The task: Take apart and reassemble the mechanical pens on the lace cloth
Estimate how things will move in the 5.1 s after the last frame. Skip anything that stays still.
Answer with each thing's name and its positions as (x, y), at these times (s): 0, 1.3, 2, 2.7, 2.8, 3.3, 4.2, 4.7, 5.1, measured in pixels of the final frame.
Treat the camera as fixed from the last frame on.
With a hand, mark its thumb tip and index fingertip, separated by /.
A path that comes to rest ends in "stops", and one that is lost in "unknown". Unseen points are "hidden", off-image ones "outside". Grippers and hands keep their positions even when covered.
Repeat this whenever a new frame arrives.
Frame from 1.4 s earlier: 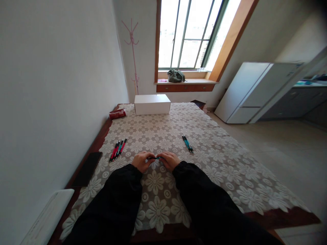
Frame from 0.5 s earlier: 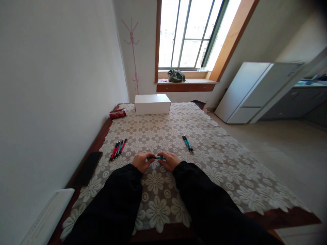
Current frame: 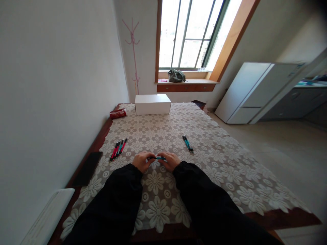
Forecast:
left hand: (154, 161)/(155, 159) (154, 160)/(155, 158) (154, 160)/(154, 156) (153, 159)/(153, 158) (153, 159)/(153, 156) (154, 158)/(153, 158) (154, 158)/(153, 158) (155, 159)/(153, 157) (151, 154)/(149, 153)
right hand: (159, 161)/(158, 157) (160, 160)/(159, 158) (160, 159)/(159, 159) (160, 158)/(160, 159) (160, 158)/(160, 158) (160, 158)/(159, 158) (160, 158)/(159, 158) (160, 158)/(158, 157) (163, 155)/(163, 153)

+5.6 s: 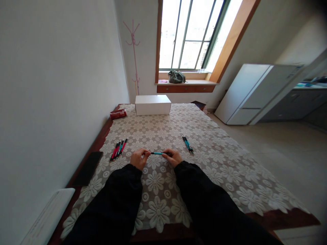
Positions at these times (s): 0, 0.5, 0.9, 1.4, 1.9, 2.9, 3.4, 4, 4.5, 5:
teal and black pen: (159, 153) (164, 149) (184, 143) stops
teal and black pen: (120, 148) (120, 148) (120, 148) (120, 148) (123, 146) (155, 156) (160, 155) (157, 159) stops
left hand: (150, 153)/(149, 155) (150, 154)/(147, 148) (147, 154)/(146, 151) (120, 148)/(118, 146) (124, 148)/(121, 149) (156, 158)/(155, 160) (152, 157)/(149, 153) (152, 161)/(152, 160) (152, 161)/(152, 162) (151, 161)/(150, 164)
right hand: (162, 155)/(162, 155) (167, 154)/(169, 156) (185, 147)/(188, 150) (185, 147)/(188, 145) (178, 145)/(179, 146) (156, 162)/(156, 160) (162, 157)/(159, 156) (161, 160)/(159, 162) (162, 162)/(160, 164) (159, 162)/(160, 163)

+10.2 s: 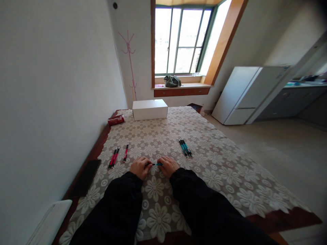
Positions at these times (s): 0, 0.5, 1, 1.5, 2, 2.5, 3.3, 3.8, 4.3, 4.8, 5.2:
teal and black pen: (156, 164) (164, 161) (166, 160) (165, 160) (166, 158) stops
left hand: (151, 165)/(151, 165) (147, 164)/(147, 163) (146, 163)/(148, 162) (146, 163)/(148, 162) (147, 163)/(149, 162) (147, 163)/(149, 162) (150, 164)/(150, 163) (150, 165)/(150, 163) (148, 164)/(148, 164) (149, 166)/(149, 165) (144, 166)/(149, 163)
right hand: (159, 167)/(158, 165) (164, 162)/(162, 161) (166, 162)/(163, 161) (168, 162)/(162, 161) (166, 160)/(165, 157) (165, 161)/(164, 161) (164, 161)/(163, 161) (165, 160)/(164, 161) (166, 160)/(165, 160) stops

